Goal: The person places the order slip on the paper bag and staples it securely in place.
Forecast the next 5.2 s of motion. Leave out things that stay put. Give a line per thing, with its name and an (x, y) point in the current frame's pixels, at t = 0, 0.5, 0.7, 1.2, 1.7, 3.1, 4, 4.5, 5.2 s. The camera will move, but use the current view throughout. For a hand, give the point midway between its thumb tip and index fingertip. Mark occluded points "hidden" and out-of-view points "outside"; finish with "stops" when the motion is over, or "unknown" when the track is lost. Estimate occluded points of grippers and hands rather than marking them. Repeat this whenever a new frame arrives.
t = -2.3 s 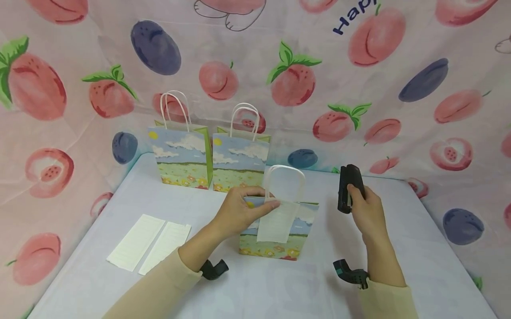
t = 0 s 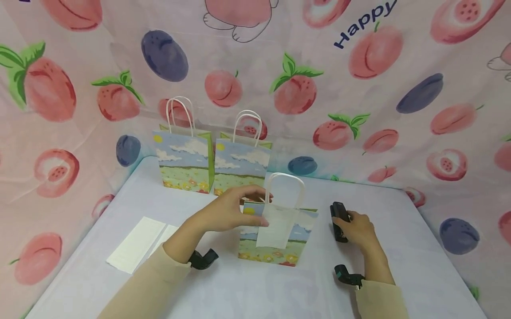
landscape paper bag with stapled slip: (276, 234) (276, 234) (276, 234) (276, 235) (278, 233) (297, 200) (310, 184) (311, 181) (310, 179)
left hand: (270, 211) (251, 231) (249, 232) (246, 235) (248, 231) (274, 198) (287, 180) stops
right hand: (342, 214) (333, 207) (325, 207) (304, 230) (300, 230) (321, 196) (326, 182) stops

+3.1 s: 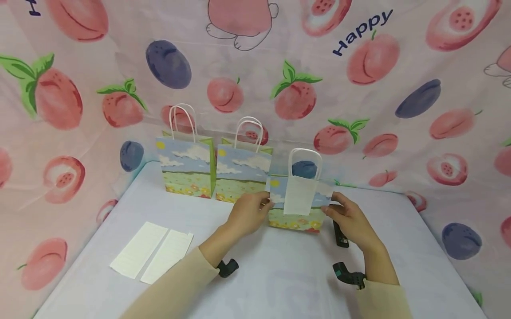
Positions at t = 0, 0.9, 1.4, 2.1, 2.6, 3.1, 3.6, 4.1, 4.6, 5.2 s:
landscape paper bag with stapled slip: (299, 204) (312, 189) (312, 185) stops
left hand: (276, 202) (288, 184) (289, 181) (288, 180) (290, 185) (276, 194) (248, 189) (224, 182) stops
right hand: (322, 201) (327, 186) (326, 185) (326, 184) (339, 181) (334, 182) (310, 187) (284, 192) (272, 192) (269, 190)

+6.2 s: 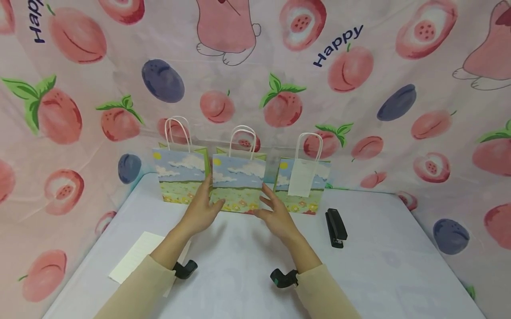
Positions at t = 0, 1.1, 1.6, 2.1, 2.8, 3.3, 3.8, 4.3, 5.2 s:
landscape paper bag with white handles: (238, 183) (246, 201) (253, 211) (269, 226) (268, 232) (266, 232) (266, 232) (264, 235) (263, 239)
left hand: (218, 185) (225, 198) (230, 207) (245, 219) (258, 212) (255, 220) (246, 225) (243, 238) (251, 231)
right hand: (258, 196) (275, 206) (283, 204) (290, 206) (289, 213) (289, 219) (290, 220) (284, 230) (282, 227)

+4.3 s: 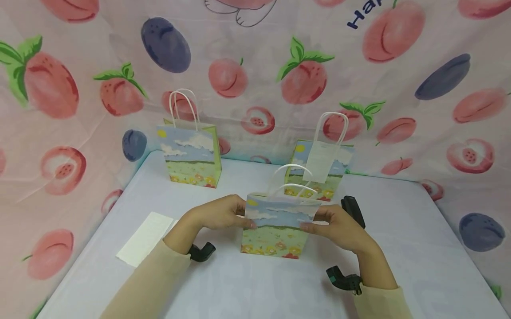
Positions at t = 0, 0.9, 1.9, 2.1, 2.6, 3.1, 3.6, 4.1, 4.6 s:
left hand: (255, 228) (264, 222) (253, 195) (253, 196) (254, 196) (263, 195) (267, 187) (253, 198) (227, 213)
right hand: (299, 221) (298, 219) (307, 193) (307, 195) (309, 196) (307, 196) (313, 195) (307, 190) (293, 200)

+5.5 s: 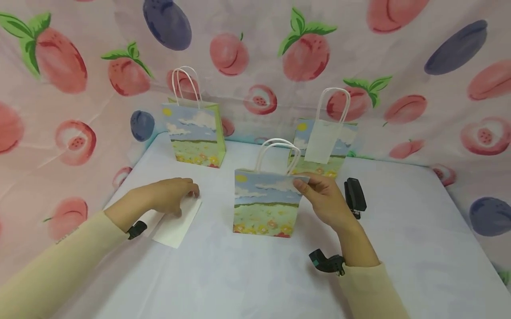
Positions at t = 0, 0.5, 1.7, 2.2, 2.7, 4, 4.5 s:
white paper order slip: (178, 221) (179, 221) (209, 208) (234, 198) (248, 196) (269, 195) (265, 196)
left hand: (190, 206) (189, 206) (215, 190) (232, 182) (247, 176) (266, 177) (263, 187)

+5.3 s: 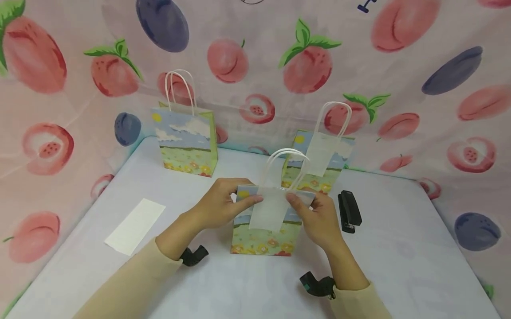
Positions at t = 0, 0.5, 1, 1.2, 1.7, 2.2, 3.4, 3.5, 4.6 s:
black stapler: (350, 211) (350, 211) (350, 211) (350, 211) (350, 211) (350, 211) (345, 210) (344, 209) (361, 174)
right hand: (288, 194) (299, 196) (305, 192) (316, 188) (348, 183) (354, 193) (349, 201) (348, 200) (367, 169)

